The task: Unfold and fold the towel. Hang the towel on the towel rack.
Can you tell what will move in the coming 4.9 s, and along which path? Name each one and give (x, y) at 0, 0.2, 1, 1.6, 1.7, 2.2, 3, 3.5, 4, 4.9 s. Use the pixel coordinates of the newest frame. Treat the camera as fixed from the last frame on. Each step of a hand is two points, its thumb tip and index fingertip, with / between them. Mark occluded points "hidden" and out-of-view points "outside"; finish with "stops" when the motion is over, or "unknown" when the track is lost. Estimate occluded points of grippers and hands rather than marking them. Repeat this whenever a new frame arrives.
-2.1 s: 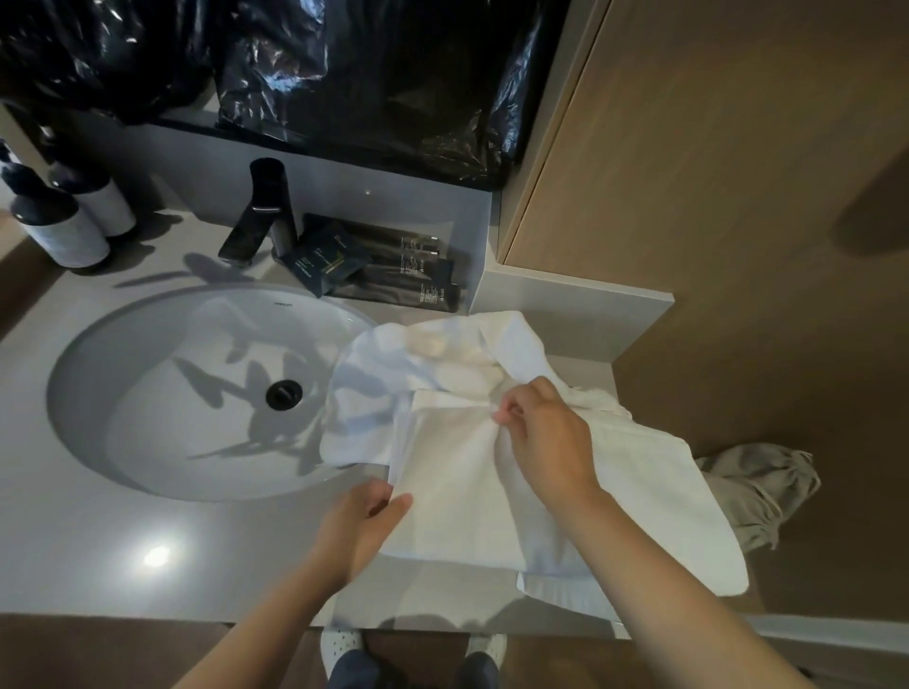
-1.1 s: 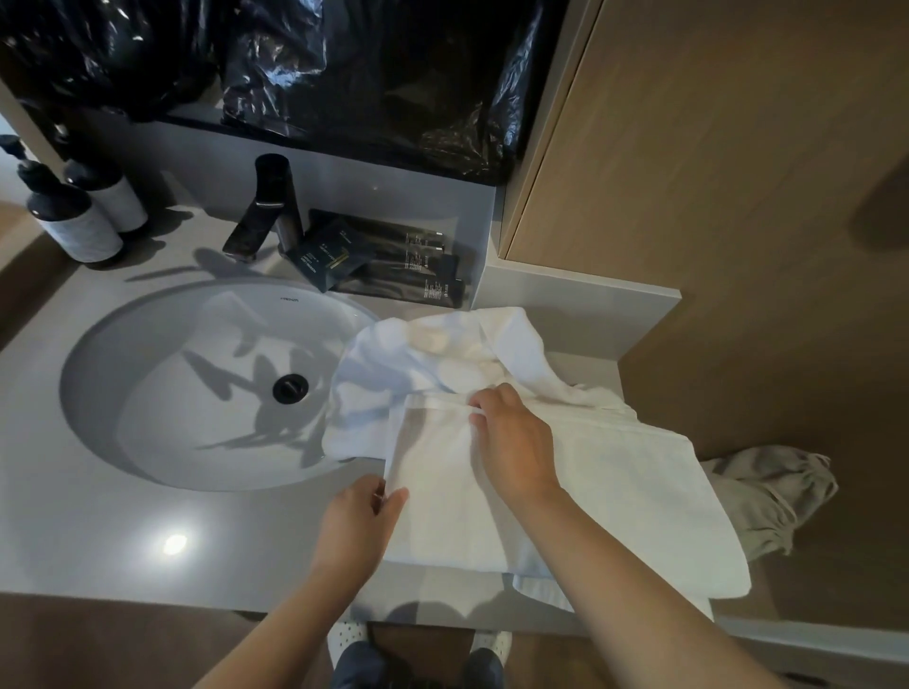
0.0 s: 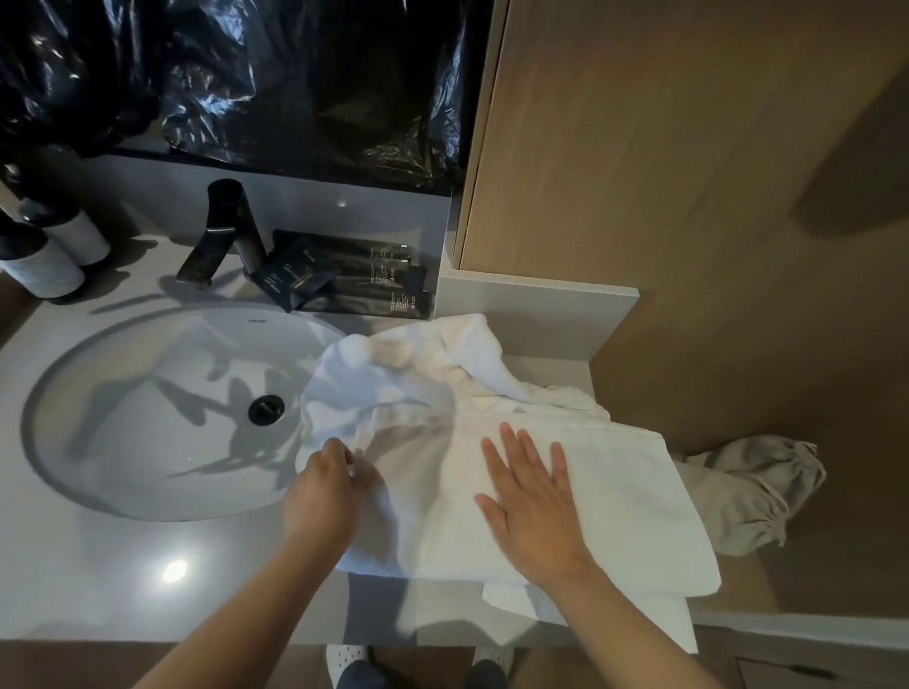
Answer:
folded white terry towel: (476, 514) (526, 500) (571, 496) (500, 488) (488, 483) (455, 475) (520, 368) (658, 384) hidden hidden
left hand: (354, 458)/(343, 464) (442, 472)/(435, 466) (591, 507)/(582, 456) (624, 547)/(618, 475) (606, 514)/(607, 465) (572, 431)/(589, 432) (554, 257)/(556, 286) (901, 51)/(856, 164) unknown
right hand: (482, 489)/(489, 435) (553, 492)/(562, 448) (683, 535)/(689, 526) (705, 444)/(691, 437) (696, 428)/(681, 421) (660, 361)/(633, 358) (634, 321)/(603, 317) outside/(896, 302) unknown

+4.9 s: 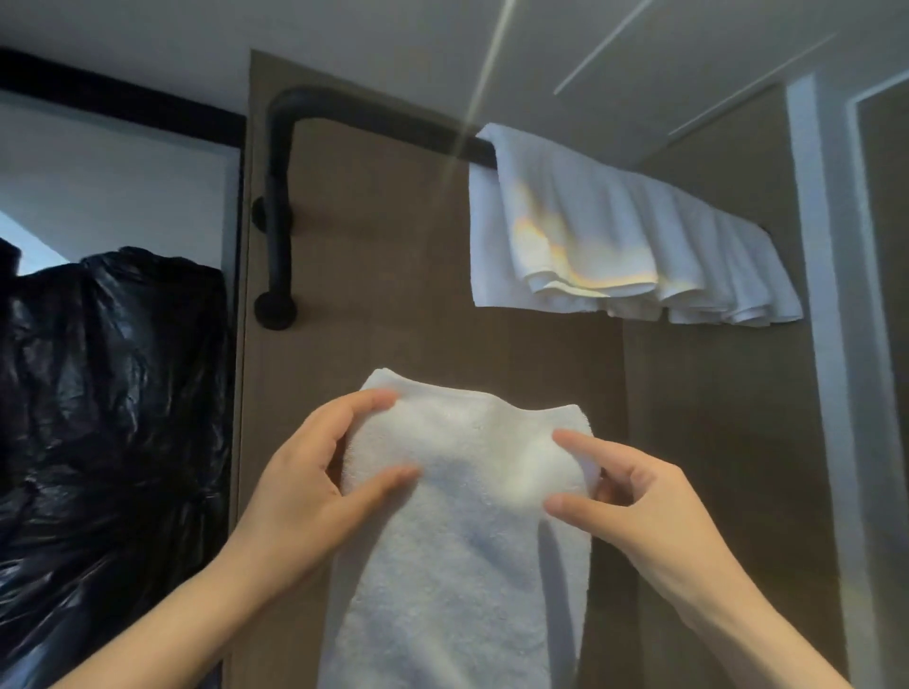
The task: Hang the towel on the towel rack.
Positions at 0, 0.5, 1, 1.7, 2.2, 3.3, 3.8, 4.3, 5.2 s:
folded white terry towel: (462, 582) (383, 435) (406, 329) (378, 318) (402, 315) (402, 290) (416, 236) (403, 256) (410, 248)
left hand: (420, 472)/(392, 396) (349, 308)/(321, 223) (346, 96)/(313, 33) (344, 77)/(317, 77) (351, 162)/(332, 190) (339, 138)/(319, 159) (324, 43)/(298, 65) (320, 47)/(296, 96) (356, 132)/(338, 149)
right hand: (542, 496)/(551, 434) (457, 319)/(483, 257) (471, 128)/(488, 76) (412, 126)/(413, 89) (405, 110)/(413, 112) (487, 177)/(491, 168) (472, 83)/(500, 71) (445, 95)/(460, 121) (473, 174)/(473, 212)

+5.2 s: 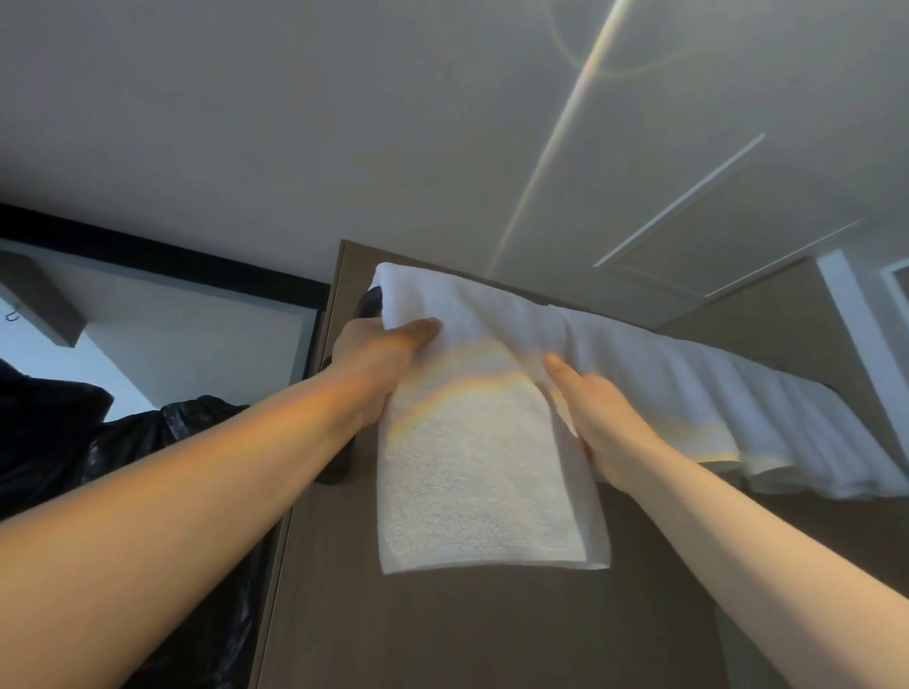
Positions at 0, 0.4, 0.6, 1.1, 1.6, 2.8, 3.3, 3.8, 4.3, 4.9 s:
folded white terry towel: (480, 419) (485, 374) (485, 362) (463, 377) (461, 371) (455, 366) (454, 365) (461, 366) (448, 377) (456, 374)
left hand: (439, 320)/(418, 329) (432, 268)/(390, 274) (431, 254)/(393, 262) (442, 299)/(371, 284) (427, 341)/(413, 356) (406, 421)/(387, 434) (404, 424)/(377, 437) (428, 354)/(400, 370) (426, 385)/(413, 377) (432, 412)/(419, 425)
right hand: (543, 354)/(539, 383) (543, 296)/(558, 320) (536, 294)/(550, 299) (497, 298)/(541, 293) (493, 404)/(503, 408) (504, 407)/(511, 407) (486, 401)/(497, 408) (517, 410)/(560, 441) (425, 288)/(451, 284) (464, 300)/(491, 297)

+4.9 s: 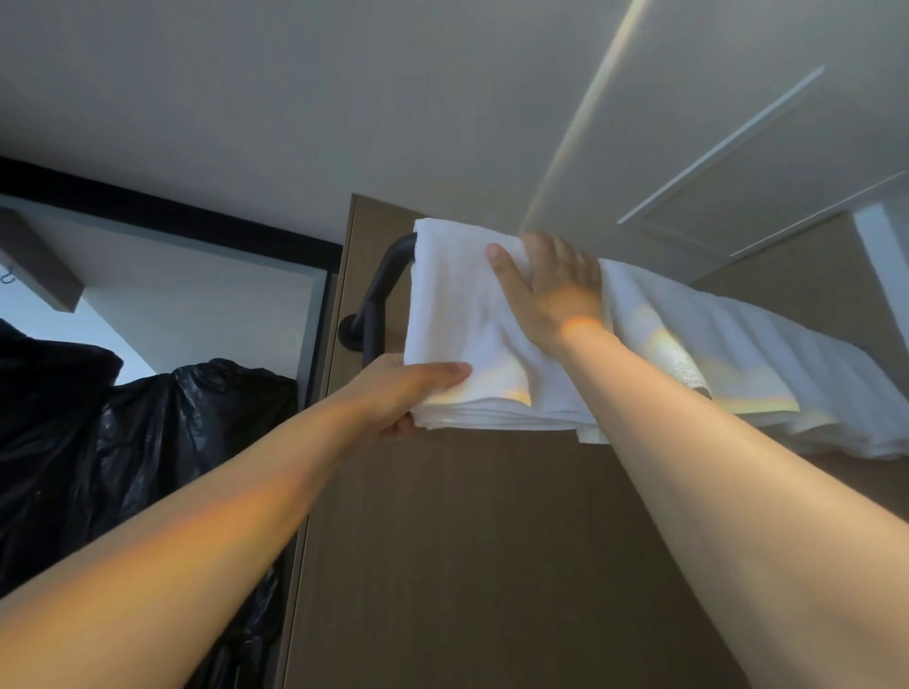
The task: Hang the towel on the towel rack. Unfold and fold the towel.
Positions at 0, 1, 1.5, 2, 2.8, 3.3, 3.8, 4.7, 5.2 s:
folded white terry towel: (490, 330) (501, 406) stops
left hand: (469, 368)/(451, 384) outside unknown
right hand: (498, 251)/(524, 249) outside outside unknown

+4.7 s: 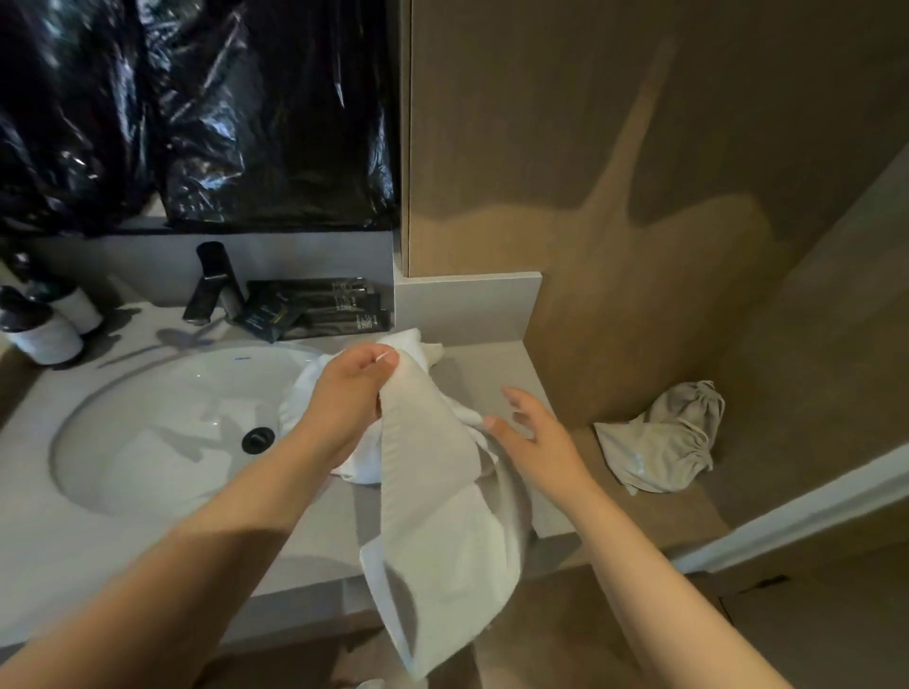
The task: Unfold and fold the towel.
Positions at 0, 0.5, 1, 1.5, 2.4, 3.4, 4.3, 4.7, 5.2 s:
white towel with stitched hem: (433, 490) (426, 386) (527, 364) (548, 400) (443, 403) (463, 172) (407, 341) (397, 329) (376, 325)
left hand: (389, 353)/(405, 363) (448, 120)/(466, 147) (542, 39)/(564, 72) (484, 116)/(502, 134) (386, 190)/(397, 204) outside (409, 225)/(410, 185) (367, 182)/(375, 199) (333, 140)/(334, 166)
right hand: (488, 413)/(502, 382) (535, 274)/(534, 250) (604, 252)/(617, 288) (562, 324)/(562, 317) (487, 299)/(505, 327) outside (426, 209)/(419, 226) (432, 224)/(438, 252) (455, 261)/(463, 289)

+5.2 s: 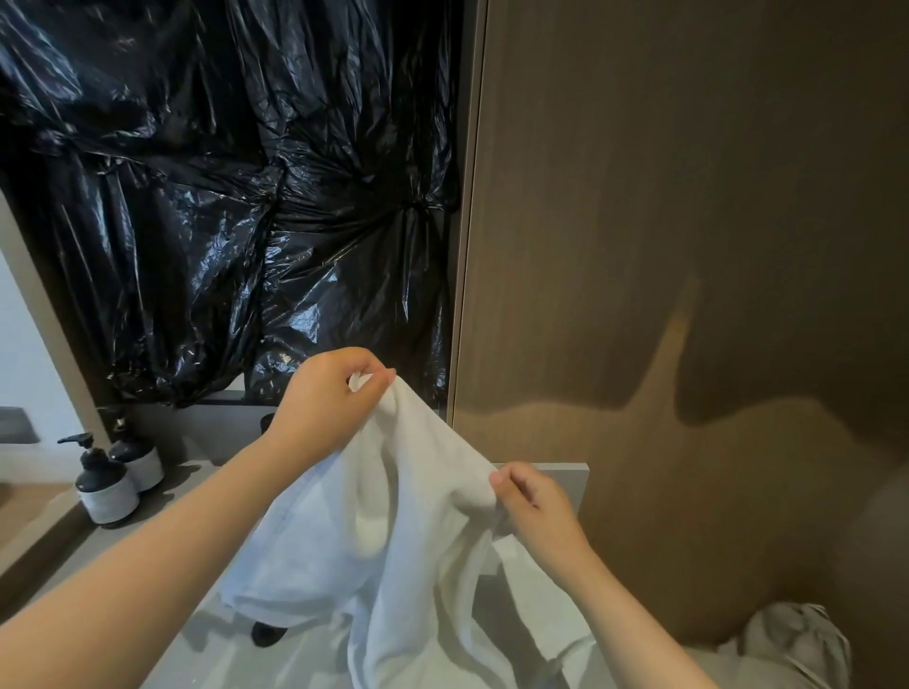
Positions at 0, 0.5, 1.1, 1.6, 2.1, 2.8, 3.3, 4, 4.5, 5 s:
white towel with stitched hem: (405, 547) (435, 499) (430, 555) (426, 566) (430, 563) (461, 570) (464, 575) (479, 548) (500, 586) (491, 610)
left hand: (388, 367)/(386, 387) (346, 342)/(345, 358) (429, 395)/(433, 352) (441, 400)/(440, 414) (414, 399)/(404, 406) (456, 424)/(453, 376) (456, 412)/(461, 429) (429, 375)/(409, 385) (461, 424)/(446, 398) (429, 563)/(397, 557)
right hand: (493, 473)/(500, 505) (502, 324)/(506, 340) (458, 390)/(452, 410) (483, 432)/(475, 438) (541, 458)/(536, 484) (498, 399)/(497, 420) (514, 419)/(524, 441) (595, 393)/(658, 432) (581, 410)/(632, 446) (549, 536)/(555, 512)

